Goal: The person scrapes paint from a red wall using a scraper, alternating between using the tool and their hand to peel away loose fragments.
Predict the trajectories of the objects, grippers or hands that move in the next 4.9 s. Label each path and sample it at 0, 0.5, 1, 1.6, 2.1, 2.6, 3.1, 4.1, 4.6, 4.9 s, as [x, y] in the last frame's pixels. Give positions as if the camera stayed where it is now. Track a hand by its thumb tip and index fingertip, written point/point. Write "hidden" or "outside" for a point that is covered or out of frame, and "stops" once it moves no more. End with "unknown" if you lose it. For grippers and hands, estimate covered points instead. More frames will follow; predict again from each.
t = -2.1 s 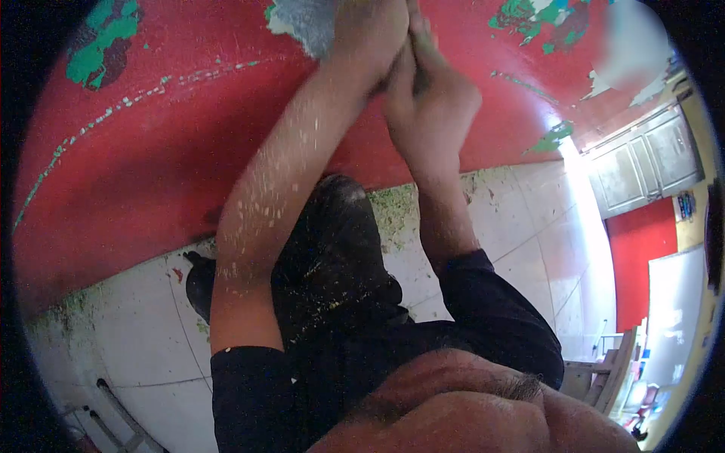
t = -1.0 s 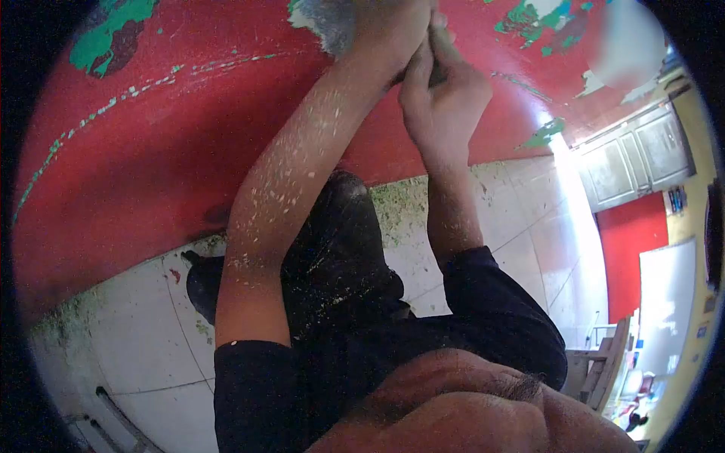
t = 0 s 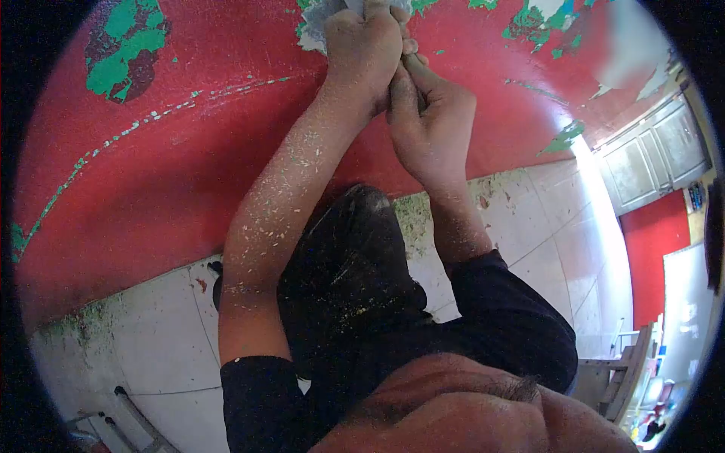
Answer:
metal paint scraper with pale handle: [394, 48] [398, 35] [422, 167] [365, 235] [385, 227] [394, 212] [391, 208] [362, 94] [380, 101] [369, 93]
left hand: outside/[395, 20] outside/[400, 10] [328, 64]/[315, 18] [288, 112]/[305, 71] [401, 106]/[411, 76] [311, 51]/[268, 10] [318, 89]/[313, 91] [328, 50]/[364, 64] [352, 69]/[379, 82] [339, 50]/[364, 67]
right hand: [396, 69]/[398, 44] [409, 44]/[401, 29] [432, 180]/[419, 171] [376, 241]/[364, 233] [391, 232]/[380, 226] [402, 219]/[387, 212] [400, 213]/[388, 215] [365, 120]/[362, 95] [392, 126]/[387, 104] [377, 113]/[373, 89]

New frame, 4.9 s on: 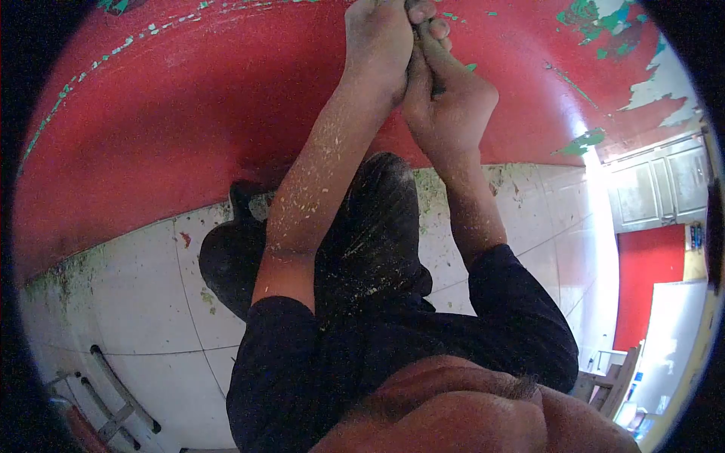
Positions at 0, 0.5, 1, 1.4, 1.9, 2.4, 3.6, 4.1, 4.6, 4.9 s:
metal paint scraper with pale handle: [415, 29] [409, 22] [400, 14] [414, 20] [400, 37] [393, 30] [377, 5] outside [393, 11] outside
left hand: outside outside outside outside/[413, 3] outside/[398, 11] outside outside outside outside outside
right hand: [421, 53]/[419, 26] [415, 47]/[410, 18] [410, 40]/[399, 8] [421, 57]/[413, 26] [404, 58]/[400, 31] [409, 55]/[403, 36] [393, 33]/[393, 19] [386, 22]/[376, 6] [398, 45]/[389, 31] [405, 0]/outside

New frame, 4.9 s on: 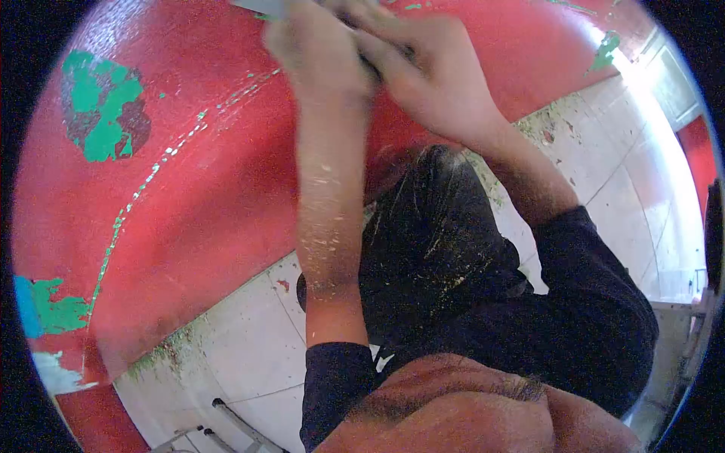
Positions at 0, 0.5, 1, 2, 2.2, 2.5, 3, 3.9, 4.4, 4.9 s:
metal paint scraper with pale handle: [338, 23] [373, 39] [371, 30] [371, 20] [385, 18] [380, 20] [383, 9] hidden hidden outside
left hand: outside [320, 5]/[352, 14] outside outside outside outside outside outside outside outside
right hand: [354, 37]/[335, 22] [392, 56]/[372, 36] [395, 54]/[380, 52] [381, 7]/outside [403, 33]/[396, 34] [404, 22]/outside [402, 2]/outside outside outside outside

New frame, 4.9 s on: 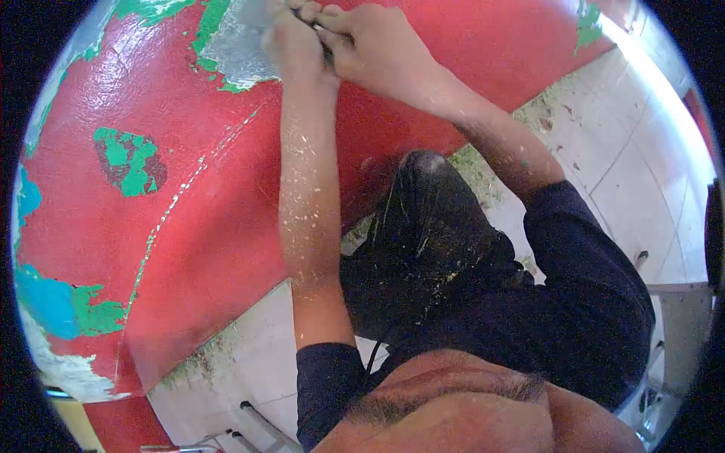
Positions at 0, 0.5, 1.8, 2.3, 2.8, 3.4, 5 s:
metal paint scraper with pale handle: [310, 25] [383, 135] [417, 168] [423, 165] [356, 51] [309, 19] [318, 26]
left hand: outside/[294, 2] [185, 48]/[151, 32] [373, 99]/[367, 85] [298, 98]/[283, 92] [281, 65]/[327, 39] [275, 3]/[305, 5] outside
right hand: [319, 33]/[316, 33] [393, 138]/[379, 132] [429, 162]/[409, 168] [438, 163]/[412, 164] [367, 70]/[356, 41] [319, 34]/[298, 16] [322, 31]/[317, 31]

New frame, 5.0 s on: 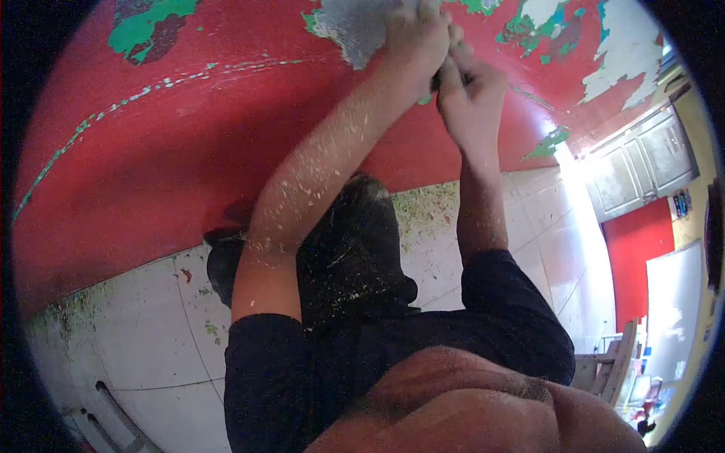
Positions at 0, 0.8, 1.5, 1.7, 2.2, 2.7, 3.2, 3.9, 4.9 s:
metal paint scraper with pale handle: [437, 48] [431, 50] [422, 20] outside [412, 156] [400, 189] [370, 153] [327, 73] [397, 127]
left hand: outside/[447, 18] [425, 7]/[438, 32] outside/[410, 5] outside unknown
right hand: [441, 55]/[429, 49] [435, 64]/[425, 61] [450, 49]/[438, 36] [396, 30]/[394, 11] [417, 166]/[413, 148] [406, 198]/[399, 180] [374, 174]/[375, 139] [335, 201]/[324, 189] [390, 161]/[395, 119]

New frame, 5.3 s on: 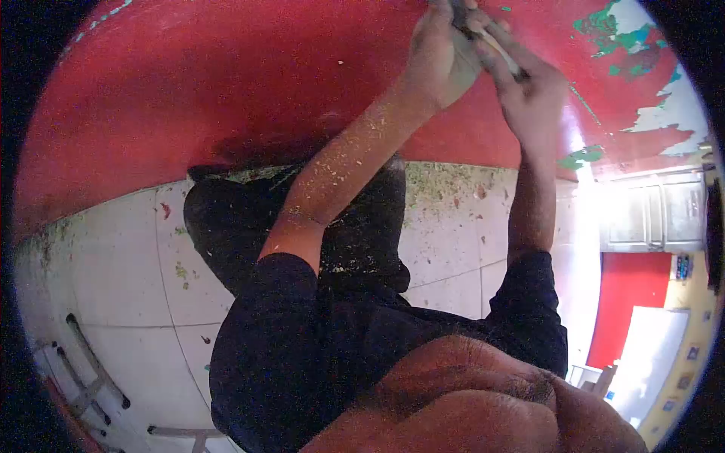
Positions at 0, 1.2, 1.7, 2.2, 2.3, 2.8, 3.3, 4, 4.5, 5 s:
metal paint scraper with pale handle: [476, 29] outside outside outside outside outside outside outside outside outside
left hand: outside/[460, 2] outside outside unknown
right hand: [484, 51]/[486, 28] outside outside outside outside outside outside outside outside outside

